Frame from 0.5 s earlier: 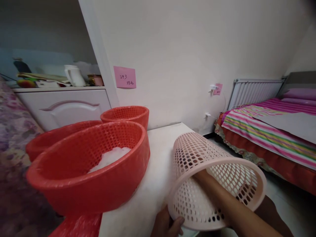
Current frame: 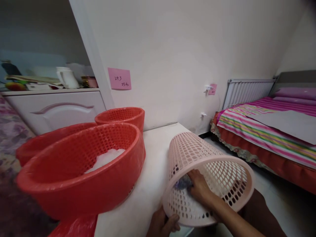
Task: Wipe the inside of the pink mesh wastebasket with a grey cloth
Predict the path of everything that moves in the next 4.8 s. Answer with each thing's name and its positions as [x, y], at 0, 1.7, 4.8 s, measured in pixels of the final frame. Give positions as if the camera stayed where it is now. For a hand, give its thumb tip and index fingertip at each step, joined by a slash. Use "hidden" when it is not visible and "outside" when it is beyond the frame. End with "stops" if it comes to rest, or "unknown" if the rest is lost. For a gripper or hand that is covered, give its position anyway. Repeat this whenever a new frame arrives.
pink mesh wastebasket: [205, 176] [213, 178] [204, 174]
grey cloth with purple trim: [183, 182] [194, 211] [200, 226]
left hand: [177, 213]/[177, 219] [183, 218]/[183, 217] [173, 209]/[170, 216]
right hand: [193, 188]/[183, 175] [206, 220]/[193, 206] [200, 224]/[191, 221]

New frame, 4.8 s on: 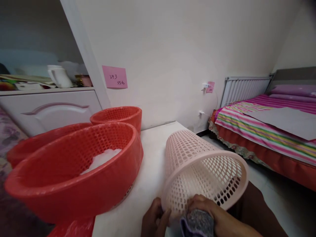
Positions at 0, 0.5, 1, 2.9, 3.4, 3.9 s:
pink mesh wastebasket: [201, 172] [206, 175] [209, 173] hidden [203, 173] [206, 173]
grey cloth with purple trim: [197, 224] [192, 196] [189, 179] [193, 216] hidden hidden
left hand: [170, 208]/[168, 215] [176, 212]/[176, 212] [183, 215]/[185, 217] unknown

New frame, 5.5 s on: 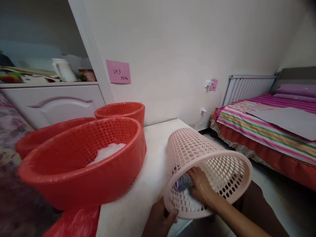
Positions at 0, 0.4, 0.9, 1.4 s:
grey cloth with purple trim: [183, 182] [195, 218] [190, 194] [187, 177]
left hand: [177, 210]/[177, 209] [173, 203]/[172, 204] [173, 209]/[173, 209] [183, 212]/[182, 219]
right hand: [194, 188]/[184, 174] [200, 217]/[191, 207] unknown

